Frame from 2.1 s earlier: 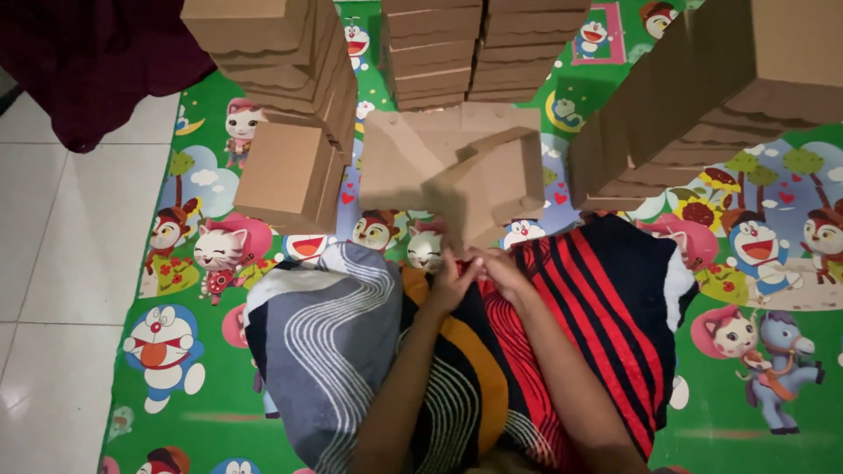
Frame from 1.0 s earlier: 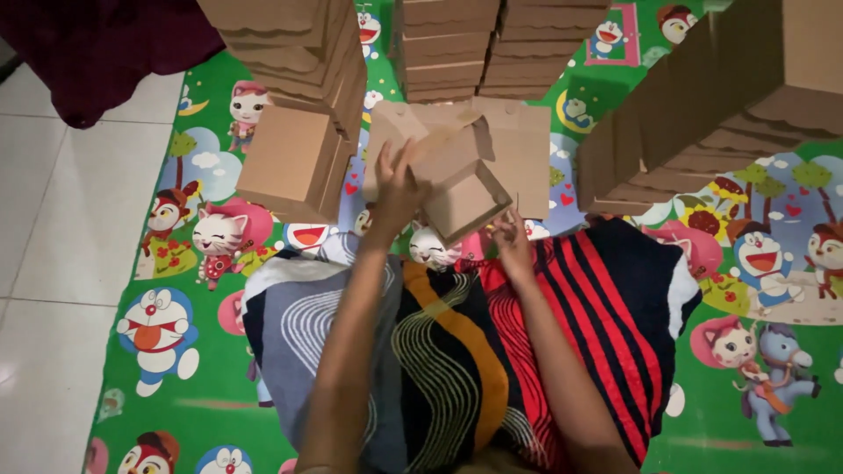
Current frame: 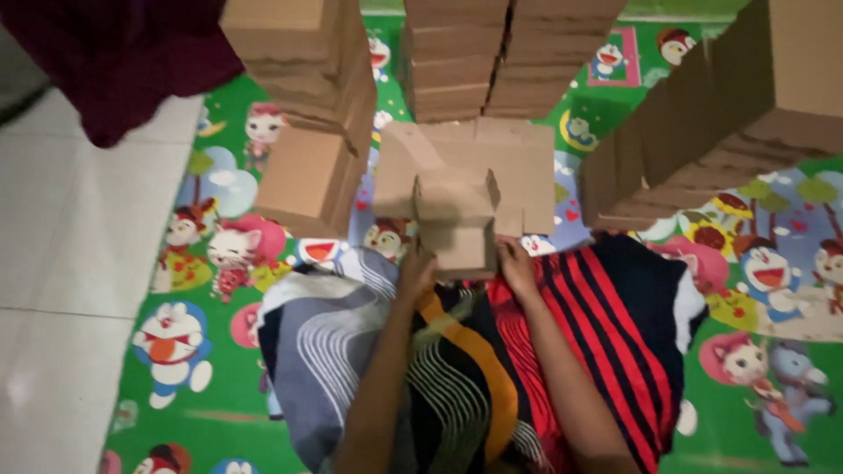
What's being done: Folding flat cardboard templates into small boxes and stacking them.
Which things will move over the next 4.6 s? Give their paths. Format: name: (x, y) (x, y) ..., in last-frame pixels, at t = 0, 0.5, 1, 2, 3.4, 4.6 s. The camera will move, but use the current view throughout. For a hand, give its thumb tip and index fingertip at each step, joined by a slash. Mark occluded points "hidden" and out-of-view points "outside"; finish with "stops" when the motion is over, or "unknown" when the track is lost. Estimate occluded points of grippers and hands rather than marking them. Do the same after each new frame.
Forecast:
small brown cardboard box: (456, 230) (449, 232) (446, 233) (446, 251) (449, 251) (451, 246)
left hand: (436, 258)/(418, 230) (405, 209)/(393, 210) (404, 237)/(395, 211) (403, 247)/(403, 220) (405, 249)/(401, 242) (417, 272)/(419, 260)
right hand: (499, 244)/(494, 236) (494, 192)/(499, 195) (495, 222)/(492, 194) (493, 238)/(490, 227) (493, 234)/(489, 226) (494, 241)/(494, 241)

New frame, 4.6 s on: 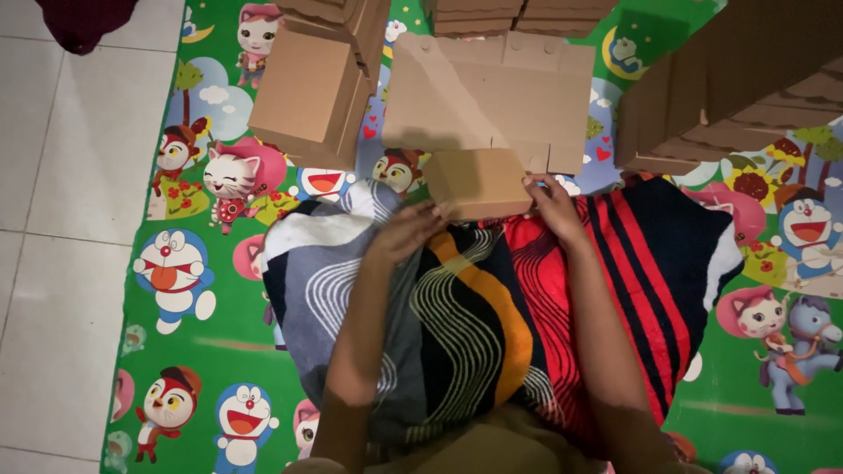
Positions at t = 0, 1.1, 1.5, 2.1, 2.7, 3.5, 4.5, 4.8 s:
small brown cardboard box: (478, 183) (476, 188) (474, 187) (471, 189) (460, 187) (460, 184) (261, 76) (278, 60)
left hand: (441, 210)/(443, 197) (454, 213)/(451, 213) (448, 209)/(447, 210) (434, 215)/(433, 209) (419, 202)/(411, 205) (442, 190)/(422, 181) (257, 95)/(210, 116) (264, 87)/(224, 88)
right hand: (526, 180)/(525, 180) (525, 180)/(522, 181) (525, 181)/(523, 181) (518, 181)/(517, 178) (502, 188)/(509, 176) (497, 196)/(501, 183) (518, 180)/(513, 169) (516, 180)/(509, 170)

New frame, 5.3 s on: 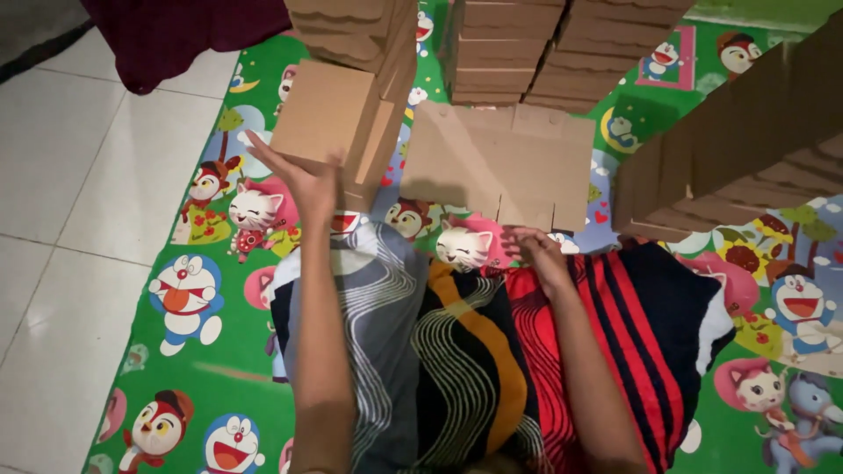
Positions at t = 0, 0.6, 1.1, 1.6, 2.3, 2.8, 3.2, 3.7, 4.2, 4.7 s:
small brown cardboard box: (324, 116) (335, 122) (336, 133) stops
flat cardboard box template: (498, 161) (498, 161) (498, 161) (502, 171) (517, 184) (515, 183) (514, 178) (497, 177) (503, 190) (490, 186)
left hand: (341, 148)/(254, 132) (371, 172)/(280, 151) (365, 189)/(265, 177) (394, 236)/(364, 219) (404, 234)/(408, 221) (442, 226)/(423, 198) (446, 236)/(429, 207) (448, 244)/(429, 212) (451, 249)/(436, 220) (453, 246)/(437, 219)
right hand: (521, 237)/(515, 229) (520, 239)/(514, 230) (548, 232)/(548, 217) (524, 241)/(519, 221) (542, 251)/(548, 227) (593, 219)/(611, 204) (573, 204)/(580, 194) (536, 214)/(553, 175) (555, 201)/(585, 182) (527, 190)/(541, 178)

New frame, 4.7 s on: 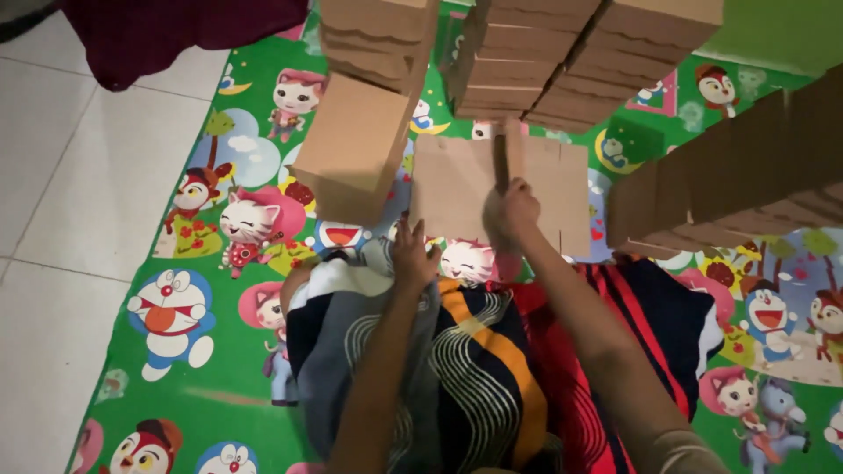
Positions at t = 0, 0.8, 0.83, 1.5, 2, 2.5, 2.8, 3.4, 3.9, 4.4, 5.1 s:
flat cardboard box template: (477, 191) (454, 187) (453, 186) (453, 197) (460, 187) (459, 196) (468, 193) (480, 199) (468, 209) (471, 204) (486, 201)
left hand: (436, 249)/(422, 222) (460, 267)/(458, 228) (462, 271)/(455, 232) (478, 289)/(457, 241) (469, 277)/(454, 234) (416, 241)/(400, 225) (402, 230)/(392, 216) (424, 244)/(421, 224) (411, 242)/(404, 221) (416, 228)/(403, 195) (433, 222)/(448, 173)
right hand: (509, 195)/(522, 184) (454, 248)/(453, 221) (460, 252)/(455, 226) (457, 160)/(464, 145) (444, 224)/(443, 206) (451, 255)/(461, 225) (530, 234)/(529, 227) (529, 251)/(540, 225) (513, 269)/(535, 239) (508, 265)/(516, 242) (503, 257)/(509, 241)

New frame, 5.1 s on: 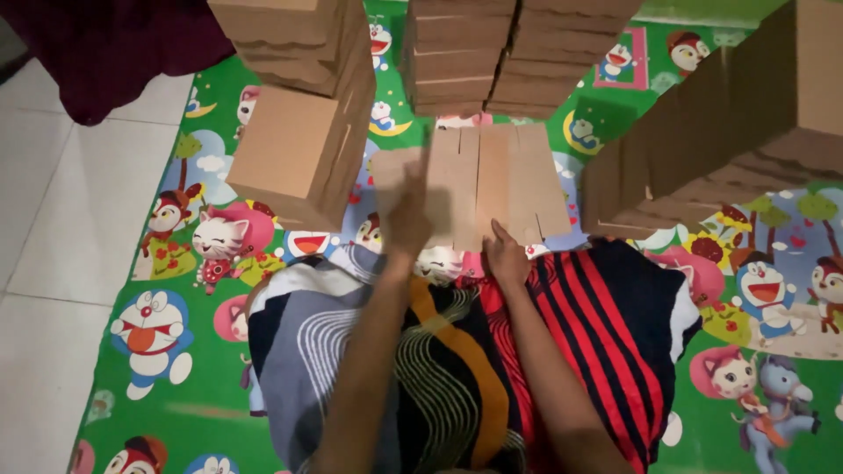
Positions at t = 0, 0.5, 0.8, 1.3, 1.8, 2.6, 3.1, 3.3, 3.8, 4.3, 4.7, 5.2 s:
left hand: (413, 212)/(420, 162) (450, 208)/(454, 176) (463, 236)/(464, 187) (462, 221)/(467, 191) (453, 204)/(465, 178) (455, 223)/(440, 175) (444, 245)/(408, 206) (441, 243)/(414, 214) (414, 237)/(418, 247) (474, 279)/(475, 233) (476, 218)/(471, 210) (487, 235)/(496, 208)
right hand: (486, 240)/(492, 224) (480, 241)/(487, 225) (478, 243)/(485, 225) (479, 247)/(484, 229) (471, 251)/(474, 224) (465, 244)/(478, 200) (462, 243)/(493, 205) (476, 247)/(493, 213) (533, 230)/(536, 227) (521, 231)/(535, 230) (521, 227)/(522, 227) (502, 237)/(513, 232)

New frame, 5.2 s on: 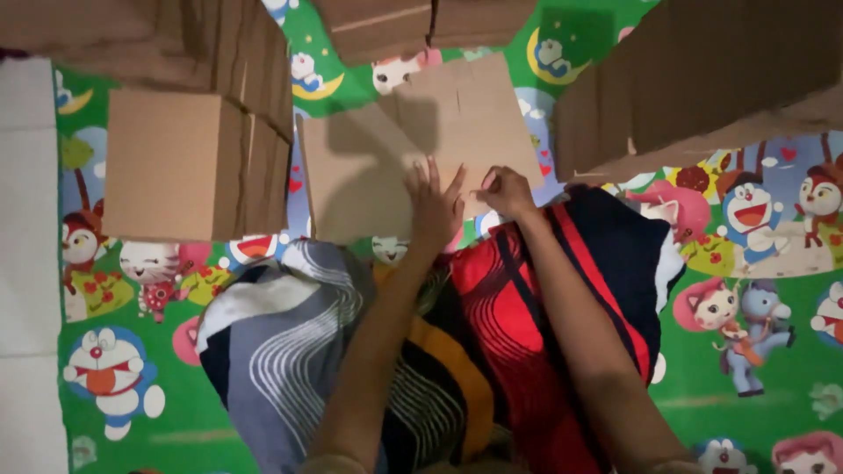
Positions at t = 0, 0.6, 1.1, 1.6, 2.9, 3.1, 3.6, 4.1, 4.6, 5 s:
flat cardboard box template: (419, 151) (424, 141) (420, 141) (430, 151) (432, 165) (435, 168) (438, 165) (443, 156) (432, 162) (434, 154)
left hand: (457, 195)/(463, 164) (462, 186)/(460, 147) (393, 232)/(382, 186) (395, 222)/(399, 213) (430, 252)/(408, 207) (431, 255)/(407, 208) (354, 218)/(336, 209) (371, 208)/(355, 201) (346, 202)/(345, 201) (346, 212)/(350, 212)
right hand: (474, 195)/(486, 187) (472, 187)/(482, 178) (410, 230)/(406, 207) (425, 211)/(431, 210) (411, 227)/(434, 212) (409, 226)/(434, 212) (418, 220)/(434, 209) (423, 223)/(433, 214) (401, 229)/(405, 225) (394, 236)/(379, 210)

